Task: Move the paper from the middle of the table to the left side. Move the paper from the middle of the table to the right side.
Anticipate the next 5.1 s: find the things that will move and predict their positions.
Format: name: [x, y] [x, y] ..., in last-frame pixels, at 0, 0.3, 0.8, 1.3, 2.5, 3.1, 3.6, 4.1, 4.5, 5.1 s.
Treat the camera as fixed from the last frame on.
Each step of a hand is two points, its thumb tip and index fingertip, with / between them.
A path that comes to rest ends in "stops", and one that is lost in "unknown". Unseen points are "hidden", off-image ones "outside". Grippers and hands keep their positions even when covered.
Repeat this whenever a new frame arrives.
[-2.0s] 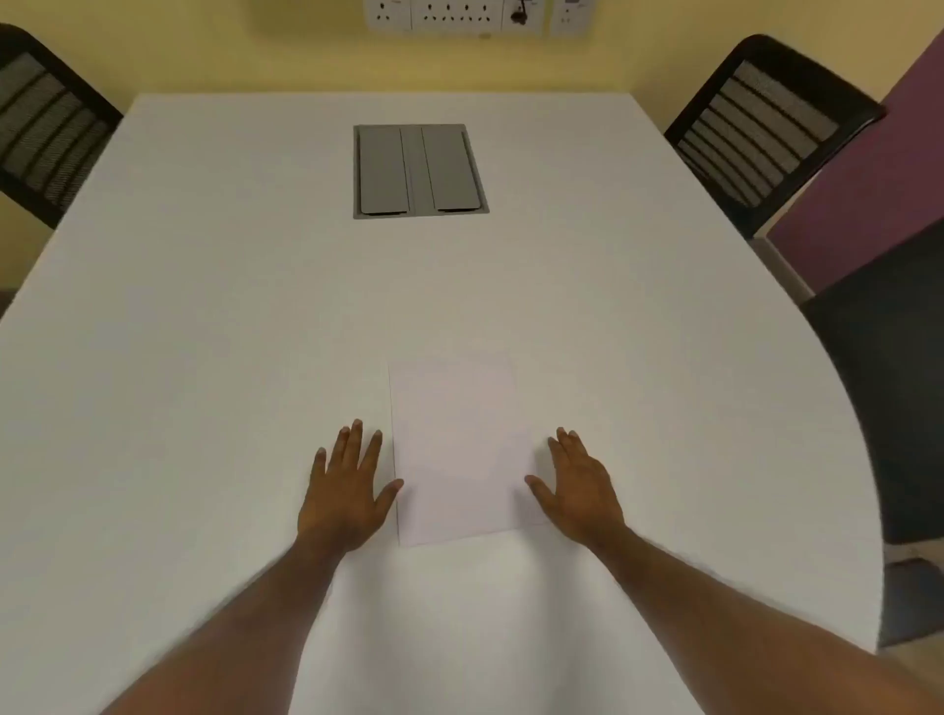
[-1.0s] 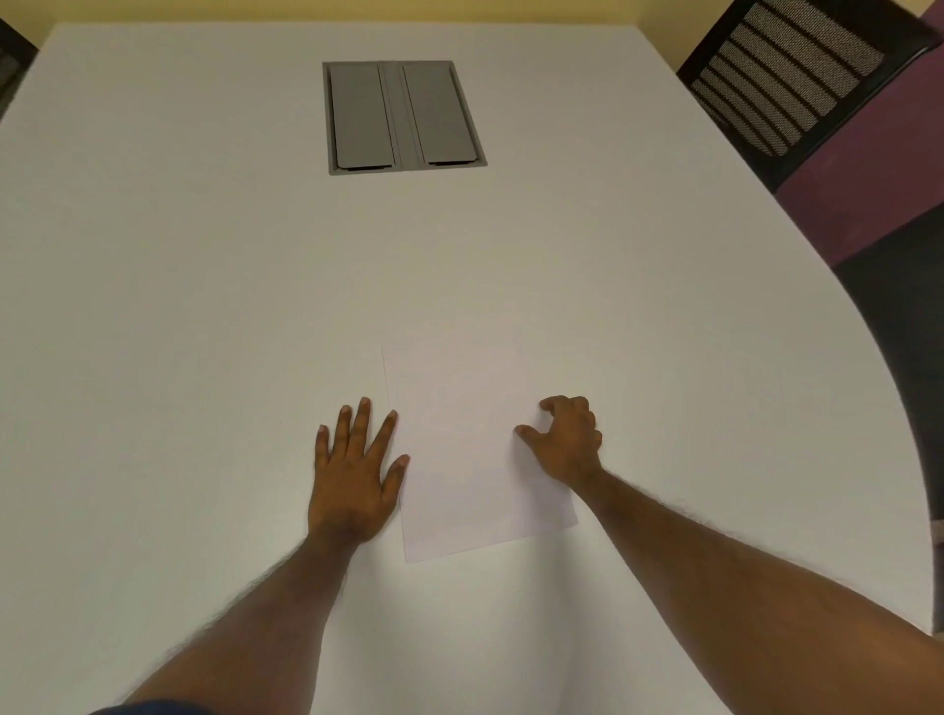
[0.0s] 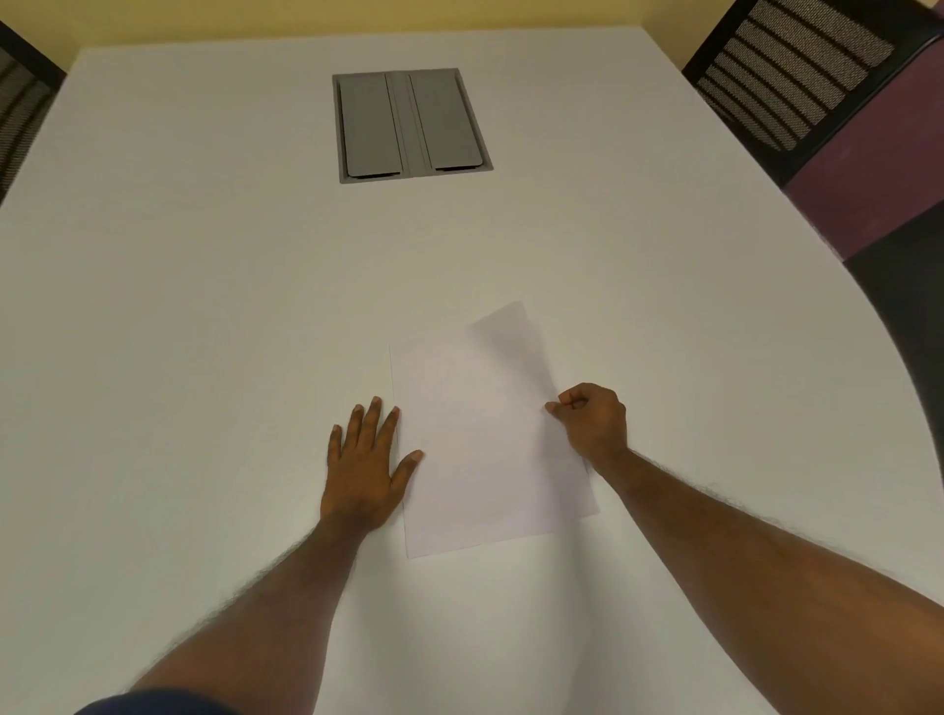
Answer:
white paper sheet: [487, 432] [493, 412] [477, 424] [377, 499] [113, 463] [135, 423] [135, 408] stops
left hand: [413, 452]/[391, 409] [409, 415]/[383, 399] [385, 417]/[386, 440] [253, 474]/[262, 498] [56, 376]/[93, 369] [105, 424]/[114, 370] [83, 462]/[95, 385] [89, 458]/[99, 383] [100, 462]/[93, 387] [144, 525]/[166, 413]
right hand: [548, 405]/[560, 405] [556, 399]/[570, 401] [554, 420]/[568, 424] [477, 512]/[482, 524] [111, 547]/[124, 560] [106, 489]/[107, 499] [143, 459]/[179, 456] [169, 456]/[217, 411] [203, 464]/[252, 422] [329, 523]/[384, 450]

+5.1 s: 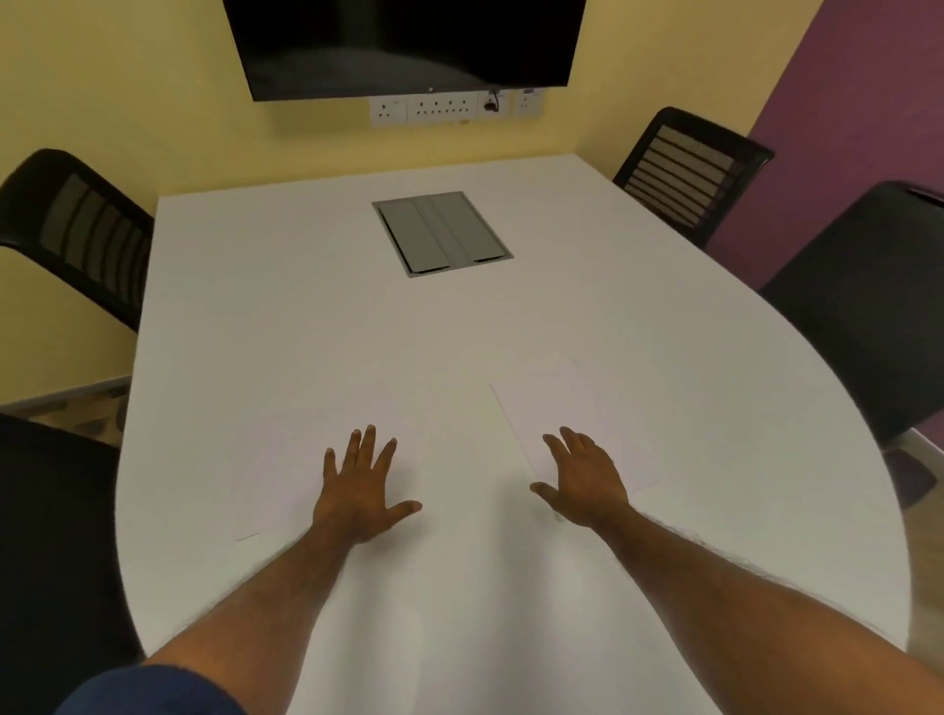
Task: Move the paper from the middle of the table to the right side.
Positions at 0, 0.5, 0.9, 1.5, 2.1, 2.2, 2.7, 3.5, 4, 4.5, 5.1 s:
white paper sheet: [568, 431] [568, 431] [568, 431] [568, 431] [568, 431] [568, 431] [572, 433] [582, 424] [622, 390] [701, 388] [800, 396]
left hand: [421, 497]/[388, 435] [572, 515]/[509, 453] [602, 507]/[535, 452] [564, 453]/[510, 416] [573, 459]/[519, 429] [574, 459]/[520, 429] [575, 458]/[519, 429] [565, 449]/[514, 425] [597, 399]/[555, 410] [655, 393]/[653, 414] [748, 405]/[758, 423]
right hand: [532, 480]/[549, 430] [662, 492]/[666, 424] [678, 489]/[675, 429] [624, 439]/[623, 399] [608, 428]/[606, 398] [607, 429]/[606, 399] [594, 414]/[603, 401] [612, 404]/[621, 401] [661, 373]/[669, 372] [741, 364]/[735, 369] [822, 362]/[817, 367]

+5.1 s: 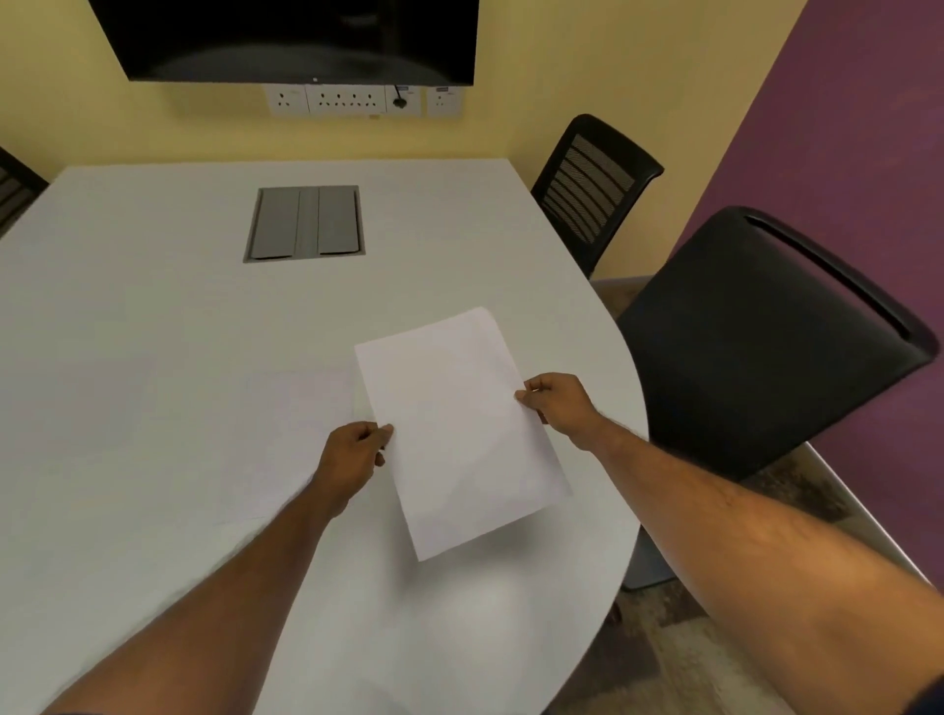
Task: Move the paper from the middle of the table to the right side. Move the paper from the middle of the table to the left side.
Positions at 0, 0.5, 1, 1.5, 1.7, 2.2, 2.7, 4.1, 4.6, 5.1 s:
white paper sheet: [459, 427] [549, 401] [542, 392] [533, 402] stops
left hand: [389, 429]/[386, 449] [477, 407]/[480, 419] [486, 410]/[487, 423] [487, 426]/[457, 428] [492, 423]/[456, 404] [504, 426]/[471, 406] [501, 427]/[469, 399] [219, 487]/[200, 447] [234, 472]/[222, 430] [239, 464]/[226, 427]
right hand: [517, 395]/[519, 401] [574, 353]/[574, 352] [553, 349]/[553, 347] [535, 357]/[531, 357] [533, 359]/[530, 357] [547, 399]/[557, 368] [547, 396]/[553, 364] [329, 455]/[368, 417] [324, 434]/[356, 418] [337, 425]/[351, 417]

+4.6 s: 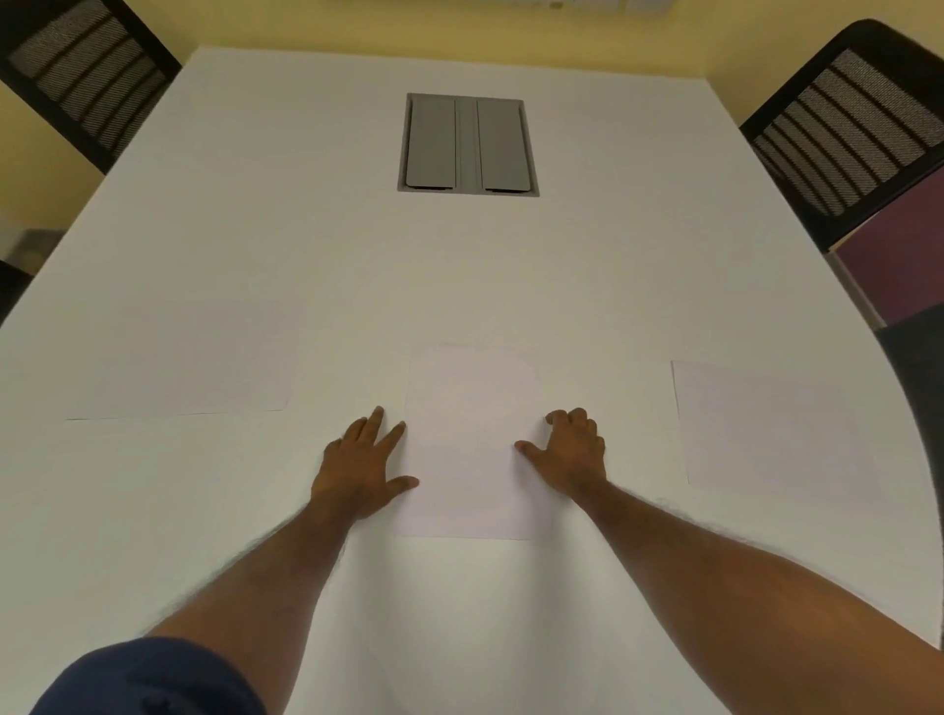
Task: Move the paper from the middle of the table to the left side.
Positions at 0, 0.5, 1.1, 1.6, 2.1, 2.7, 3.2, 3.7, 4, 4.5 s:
white paper sheet: [472, 439] [472, 439] [479, 436] [489, 432] [498, 411] [419, 450] [249, 541] [99, 587] [16, 537] outside
left hand: [415, 473]/[398, 415] [422, 464]/[401, 411] [433, 445]/[410, 396] [429, 436]/[399, 399] [429, 406]/[412, 411] [308, 439]/[305, 462] [115, 490]/[112, 513] outside outside outside
right hand: [519, 442]/[550, 424] [530, 430]/[550, 424] [525, 430]/[549, 429] [548, 423]/[558, 422] [564, 406]/[574, 402] [510, 460]/[515, 465] [351, 577]/[360, 575] [214, 602]/[215, 634] [124, 556]/[121, 591] outside

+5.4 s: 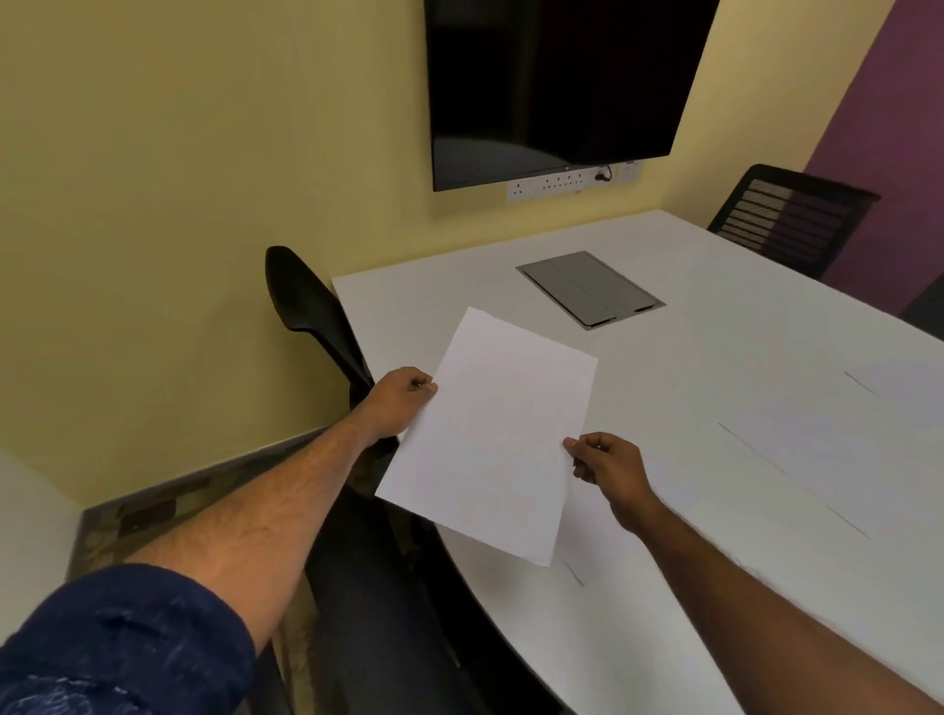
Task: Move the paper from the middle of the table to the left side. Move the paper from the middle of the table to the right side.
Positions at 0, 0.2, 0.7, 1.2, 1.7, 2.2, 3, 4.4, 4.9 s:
white paper sheet: [499, 432] [458, 413] [425, 366] [395, 326] [395, 303] [410, 294] [430, 302] stops
left hand: [434, 382]/[434, 391] [403, 357]/[404, 366] [372, 315]/[377, 321] [353, 283]/[362, 285] [366, 267]/[374, 268] [382, 264]/[392, 265] [415, 274]/[422, 276] [425, 285]/[440, 278] [423, 272]/[450, 258]
right hand: [565, 444]/[573, 458] [520, 434]/[524, 446] [476, 391]/[478, 404] [430, 348]/[430, 359] [424, 319]/[421, 325] [434, 309]/[429, 313] [446, 313]/[443, 319] [451, 327]/[469, 328] [449, 314]/[496, 305]

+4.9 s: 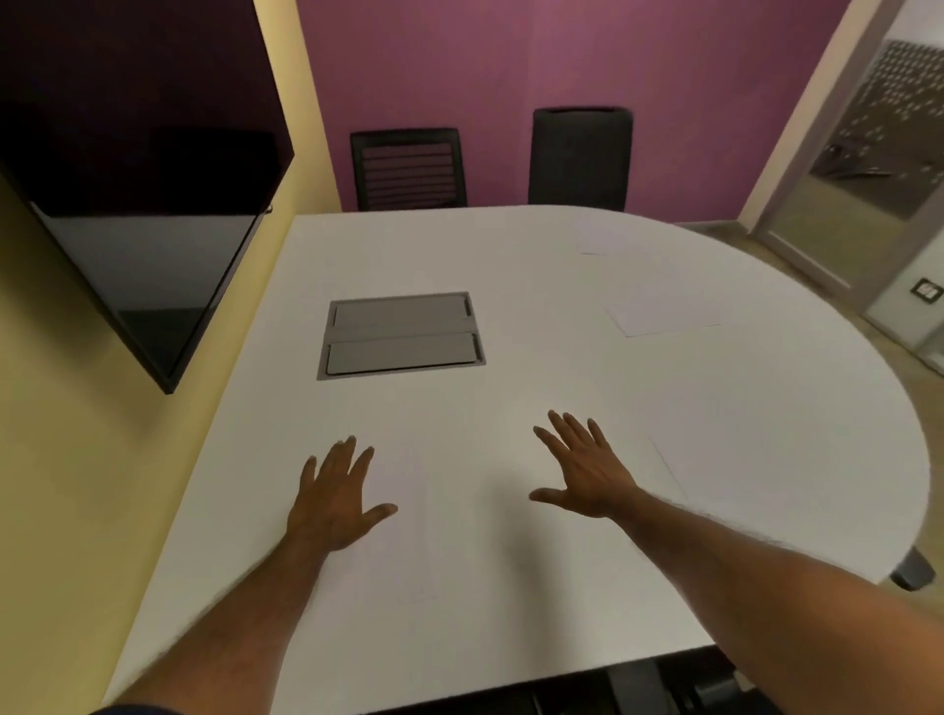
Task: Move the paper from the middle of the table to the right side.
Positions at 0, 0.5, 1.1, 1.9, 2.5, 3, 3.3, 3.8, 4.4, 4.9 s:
left hand: [400, 499]/[366, 444] [548, 520]/[481, 440] [730, 574]/[632, 471] outside/[881, 452] outside [936, 345]/[856, 310] [896, 314]/[831, 285] [861, 279]/[813, 266] [784, 292]/[740, 299] [746, 295]/[710, 314]
right hand: [528, 491]/[539, 423] [673, 517]/[669, 427] [848, 554]/[825, 444] outside outside outside [938, 307]/[903, 263] [881, 267]/[840, 239] [783, 265]/[744, 249] [711, 263]/[669, 267]

